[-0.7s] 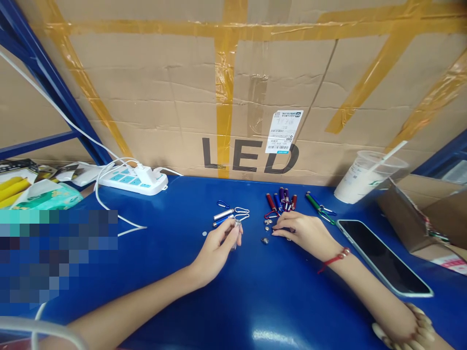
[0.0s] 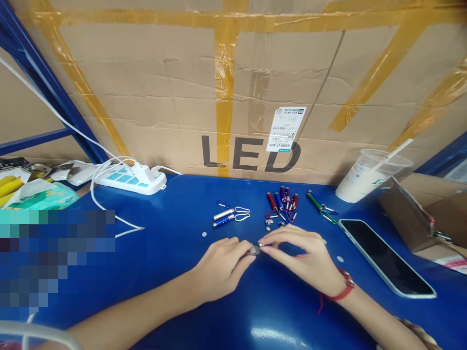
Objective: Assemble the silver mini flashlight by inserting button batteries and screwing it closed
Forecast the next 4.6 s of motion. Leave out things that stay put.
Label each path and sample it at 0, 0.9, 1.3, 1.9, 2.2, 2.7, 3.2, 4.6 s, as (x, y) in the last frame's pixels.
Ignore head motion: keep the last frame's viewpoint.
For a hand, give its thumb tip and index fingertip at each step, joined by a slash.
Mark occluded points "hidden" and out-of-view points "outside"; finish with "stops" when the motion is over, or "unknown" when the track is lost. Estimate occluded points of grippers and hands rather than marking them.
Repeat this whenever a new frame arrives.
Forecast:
silver mini flashlight body: (252, 251) (248, 252) (249, 252) (233, 234) (239, 237) (247, 252) (245, 245) (246, 247)
silver button battery: (260, 245) hidden hidden (250, 228) (249, 228) hidden hidden hidden
left hand: (250, 253)/(251, 258) (250, 256)/(250, 261) (249, 251)/(253, 256) (227, 228)/(240, 222) (245, 238)/(243, 236) (255, 258)/(242, 253) (251, 253)/(240, 247) (245, 247)/(244, 254)
right hand: (264, 247)/(262, 244) (261, 260)/(252, 254) (262, 262)/(258, 257) (262, 242)/(255, 229) (256, 242)/(248, 225) (255, 243)/(251, 241) (255, 246)/(253, 245) (260, 248)/(255, 244)

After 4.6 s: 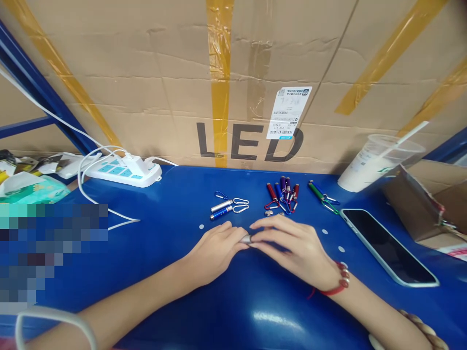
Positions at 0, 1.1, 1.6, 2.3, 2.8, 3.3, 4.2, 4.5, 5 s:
silver button battery: hidden (264, 223) (253, 242) (253, 240) hidden hidden hidden hidden hidden
silver button battery: hidden hidden hidden hidden hidden (280, 222) (255, 238) (248, 236) hidden
left hand: (243, 239)/(242, 246) (246, 236)/(251, 239) (249, 246)/(253, 260) (246, 242)/(254, 250) (245, 245)/(253, 251) (245, 234)/(246, 242) (248, 241)/(253, 247) (246, 239)/(251, 246) (242, 234)/(248, 240)
right hand: (259, 240)/(254, 236) (266, 224)/(266, 224) (259, 245)/(252, 244) (259, 254)/(254, 247) (257, 248)/(257, 248) (283, 224)/(284, 220) (260, 241)/(255, 239) (258, 243)/(248, 241) (267, 236)/(264, 234)

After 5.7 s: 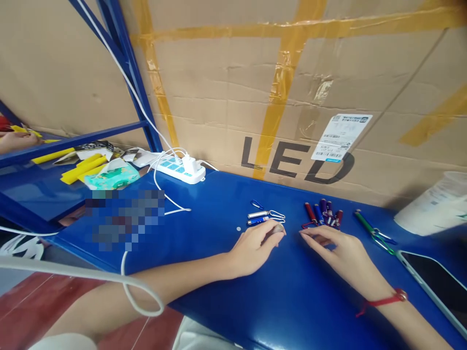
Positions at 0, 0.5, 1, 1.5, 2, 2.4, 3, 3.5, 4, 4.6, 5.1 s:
silver mini flashlight body: (277, 229) (280, 233) (287, 254) (276, 235) (282, 245) (284, 243) (288, 250) (287, 262) (288, 263) (287, 258) (295, 263)
silver flashlight end cap: hidden hidden hidden hidden (295, 238) (293, 248) (297, 251) (296, 265) (295, 262) (293, 259) hidden
left hand: (281, 231)/(286, 238) (283, 237)/(288, 238) (293, 258)/(295, 258) (283, 235)/(285, 237) (290, 248)/(291, 249) (286, 244)/(290, 246) (288, 249)/(295, 256) (284, 260)/(288, 270) (285, 261)/(287, 268) (287, 255)/(289, 262) (288, 260)/(296, 262)
right hand: (304, 236)/(300, 237) (298, 240)/(295, 241) (304, 238)/(296, 236) (304, 239)/(302, 242) (301, 238)/(298, 240) (294, 250)/(296, 254) (298, 247)/(300, 253) (302, 258)/(302, 274) (293, 257)/(303, 284) (294, 255)/(301, 283) (302, 254)/(314, 288)

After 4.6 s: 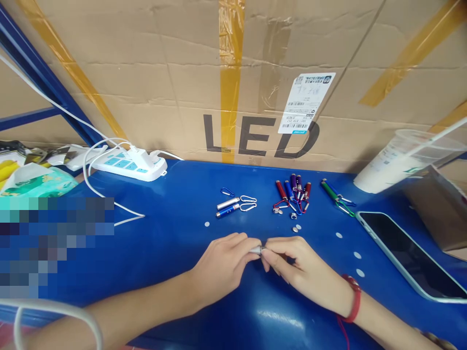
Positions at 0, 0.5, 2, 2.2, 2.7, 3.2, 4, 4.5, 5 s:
right hand: (260, 249)/(270, 276) (265, 250)/(280, 285) (264, 252)/(258, 245) (267, 250)/(260, 251) (259, 249)/(262, 255) (254, 255)/(262, 259) (268, 253)/(262, 256) stops

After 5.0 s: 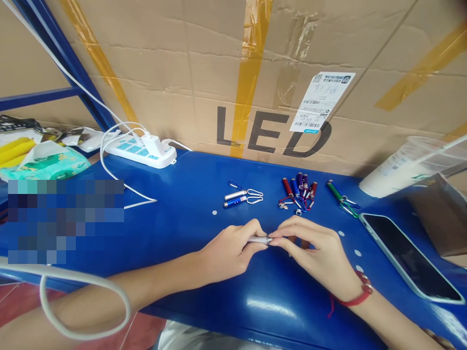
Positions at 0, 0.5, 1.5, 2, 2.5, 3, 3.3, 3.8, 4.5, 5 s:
silver mini flashlight body: (258, 240) (262, 247) (255, 231) (252, 223) (256, 231) (258, 240) (258, 243) (266, 251) (261, 247) (259, 236)
silver flashlight end cap: (269, 240) (269, 246) (264, 231) (261, 224) (265, 232) (266, 241) (266, 244) (270, 250) (268, 242) (267, 237)
left hand: (263, 242)/(263, 246) (260, 245)/(257, 254) (256, 243)/(267, 241) (255, 226)/(261, 226) (260, 230)/(265, 236) (258, 239)/(257, 245) (259, 241)/(256, 249) (253, 248)/(260, 257) (256, 244)/(259, 250) (260, 238)/(264, 238)
right hand: (273, 238)/(272, 241) (272, 244)/(273, 255) (270, 242)/(274, 268) (273, 234)/(269, 223) (273, 233)/(269, 234) (274, 238)/(267, 243) (274, 243)/(268, 249) (271, 245)/(272, 261) (264, 244)/(269, 257) (268, 236)/(273, 250)

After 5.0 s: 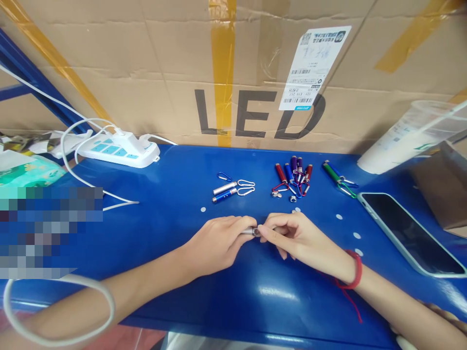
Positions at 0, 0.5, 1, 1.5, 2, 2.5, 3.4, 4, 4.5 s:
silver mini flashlight body: (250, 231) (245, 224) (233, 214) (230, 214) (232, 221) (247, 233) (252, 237) (243, 219) (237, 207)
silver flashlight end cap: (257, 232) hidden hidden hidden hidden (266, 225) (272, 236) (267, 212) hidden
left hand: (251, 234)/(256, 232) (250, 229)/(254, 218) (246, 218)/(247, 212) (246, 217)/(238, 218) (248, 224)/(236, 227) (260, 237)/(256, 246) (258, 240)/(263, 245) (231, 210)/(245, 204) (241, 209)/(243, 210)
right hand: (256, 233)/(264, 245) (265, 217)/(261, 217) (296, 185)/(295, 183) (302, 196)/(303, 196) (296, 211)/(293, 204) (272, 229)/(262, 213) (278, 242)/(278, 229) (273, 217)/(264, 213) (250, 233)/(241, 221)

